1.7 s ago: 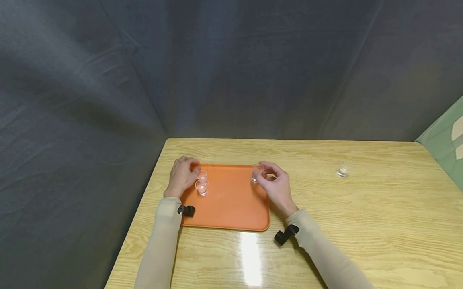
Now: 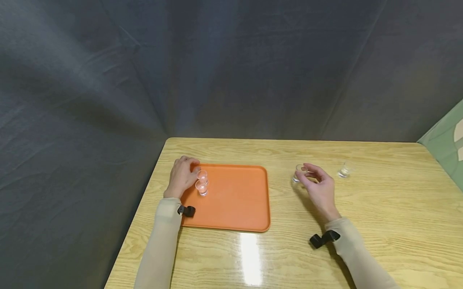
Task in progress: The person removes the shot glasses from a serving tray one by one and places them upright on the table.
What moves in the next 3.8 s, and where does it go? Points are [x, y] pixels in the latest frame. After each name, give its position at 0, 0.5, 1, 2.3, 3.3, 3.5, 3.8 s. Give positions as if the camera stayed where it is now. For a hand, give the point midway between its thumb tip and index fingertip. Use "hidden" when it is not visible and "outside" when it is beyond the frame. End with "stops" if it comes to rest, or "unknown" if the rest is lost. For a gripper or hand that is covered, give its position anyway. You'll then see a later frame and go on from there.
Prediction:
clear shot glass: [299, 174] [313, 174] [328, 175] [358, 178] [356, 178] [356, 178] hidden
right hand: [305, 168] [319, 169] [336, 170] [367, 173] [372, 165] [366, 163] [351, 161]

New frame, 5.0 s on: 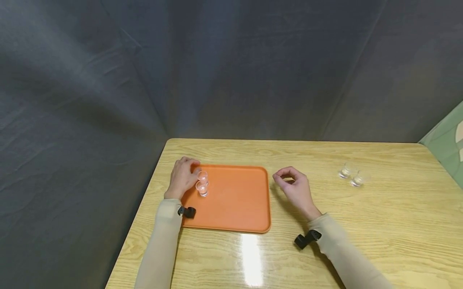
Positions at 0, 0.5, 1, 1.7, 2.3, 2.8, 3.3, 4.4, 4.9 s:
clear shot glass: [203, 189] [203, 189] [203, 189] [203, 189] [201, 188] [201, 188] [203, 190] [229, 185] [243, 185]
right hand: [281, 175] [258, 179] [239, 181] [215, 188] [208, 190] [206, 188] [207, 191] [231, 185] [247, 184]

